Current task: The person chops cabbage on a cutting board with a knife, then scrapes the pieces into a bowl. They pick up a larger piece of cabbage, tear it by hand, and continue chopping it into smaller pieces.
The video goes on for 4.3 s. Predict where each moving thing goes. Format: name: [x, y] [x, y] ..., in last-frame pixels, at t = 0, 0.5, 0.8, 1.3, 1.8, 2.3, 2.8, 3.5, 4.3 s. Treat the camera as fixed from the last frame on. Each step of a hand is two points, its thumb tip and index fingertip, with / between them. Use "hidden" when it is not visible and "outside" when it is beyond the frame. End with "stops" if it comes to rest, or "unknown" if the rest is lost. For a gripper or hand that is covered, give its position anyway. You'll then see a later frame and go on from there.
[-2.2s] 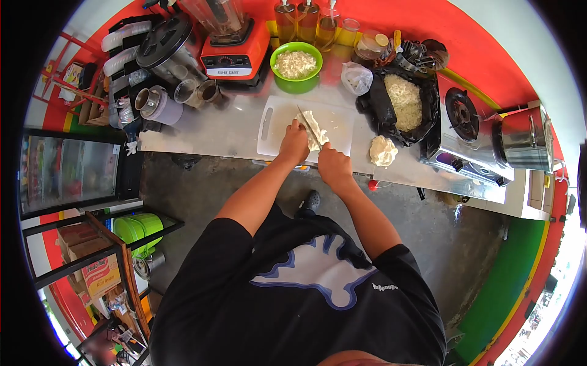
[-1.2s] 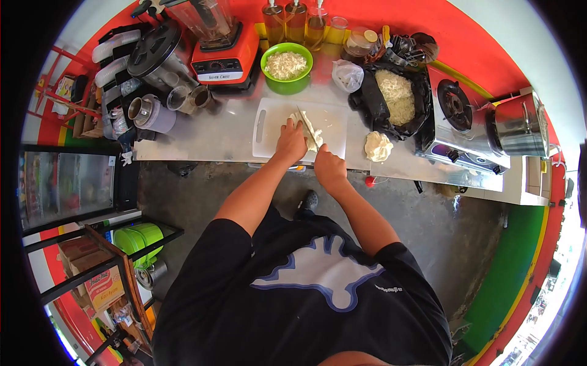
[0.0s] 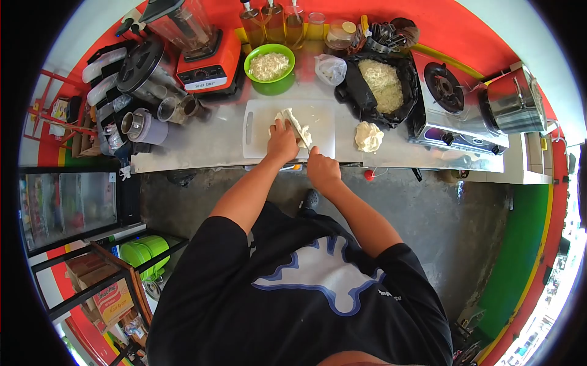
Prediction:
kitchen knife: [300, 135] [299, 133] [294, 122] [286, 126] [286, 129] [287, 128] [289, 125] [280, 128] [277, 124]
left hand: [297, 138]/[286, 117] [297, 139]/[284, 119] [296, 139]/[283, 120] [281, 134]/[270, 117] [283, 135]/[273, 119] [282, 135]/[273, 118] [282, 136]/[272, 119] [276, 137]/[266, 121] unknown
right hand: [314, 158]/[317, 155] [311, 153]/[314, 151] [307, 143]/[310, 139] [296, 151]/[306, 147] [299, 153]/[304, 151] [298, 156]/[302, 150] [300, 148]/[304, 144] [288, 153]/[297, 151] [288, 151]/[292, 144]

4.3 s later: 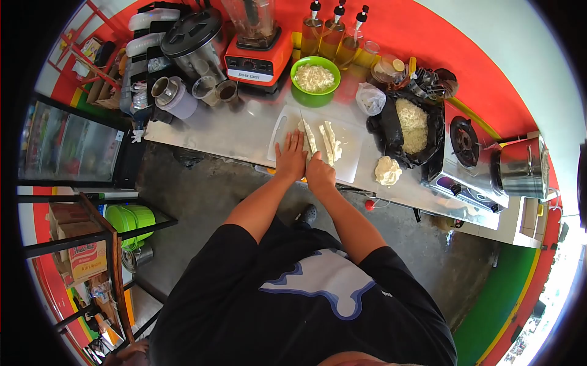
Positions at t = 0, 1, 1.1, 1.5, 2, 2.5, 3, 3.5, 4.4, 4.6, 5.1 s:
kitchen knife: [309, 136] [336, 140] [345, 145] [357, 156] [344, 165] [341, 165] [333, 164] [334, 163] [340, 156] [341, 155] [336, 156]
flat cabbage leaf pieces: hidden hidden [284, 129] [284, 129] [295, 120] stops
right hand: [312, 164]/[318, 159] [339, 165]/[347, 165] [347, 168]/[354, 170] [344, 174]/[350, 178] [328, 177]/[334, 185] [326, 178]/[330, 186] [321, 174]/[325, 180] [322, 176]/[326, 179] [323, 169]/[330, 176] [322, 170]/[329, 176] [319, 176]/[326, 176]

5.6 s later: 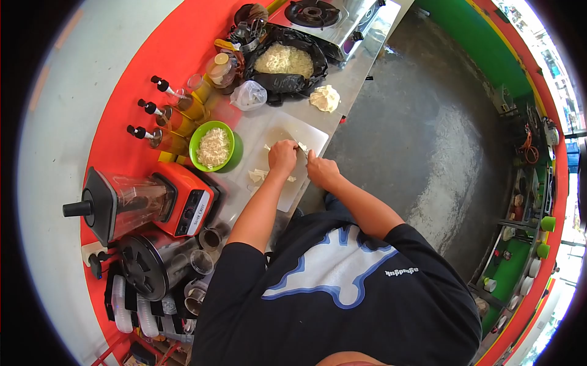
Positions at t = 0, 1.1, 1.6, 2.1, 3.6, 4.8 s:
kitchen knife: [299, 145] [300, 149] [299, 147] [297, 146] [286, 147] [296, 133]
right hand: [313, 164]/[315, 158] [312, 165]/[314, 158] [311, 164]/[314, 158] [307, 164]/[313, 156] [311, 153]/[312, 145] [316, 145]/[319, 138]

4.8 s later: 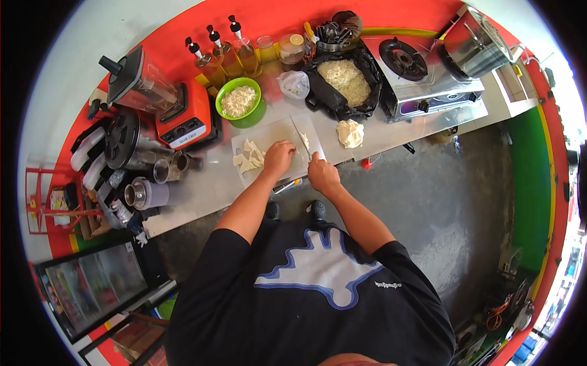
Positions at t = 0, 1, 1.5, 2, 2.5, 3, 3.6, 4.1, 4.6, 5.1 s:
kitchen knife: [303, 141] [296, 154] [296, 152] [297, 150] [295, 148] [295, 152] [294, 152] [294, 141] stops
right hand: [310, 162]/[317, 159] [300, 173]/[305, 170] [298, 175]/[304, 170] [297, 177]/[305, 168] [298, 179]/[305, 169] [296, 175]/[302, 169] [296, 179]/[302, 172] [306, 169]/[309, 161] [301, 171]/[307, 165] [310, 169]/[312, 160]

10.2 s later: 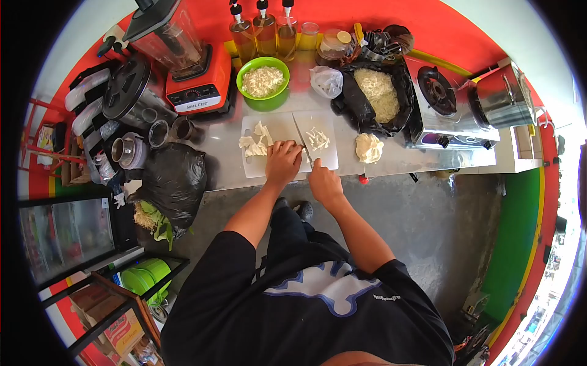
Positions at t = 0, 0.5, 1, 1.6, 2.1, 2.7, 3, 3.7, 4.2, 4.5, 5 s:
right hand: [313, 173]/[320, 165] [313, 171]/[317, 166] [313, 170]/[317, 163] [310, 173]/[315, 165] [308, 172]/[312, 165] [308, 170]/[312, 161] [307, 172]/[311, 162] [305, 170]/[309, 161] [306, 171]/[310, 162] [303, 174]/[308, 167] [319, 173]/[325, 167]

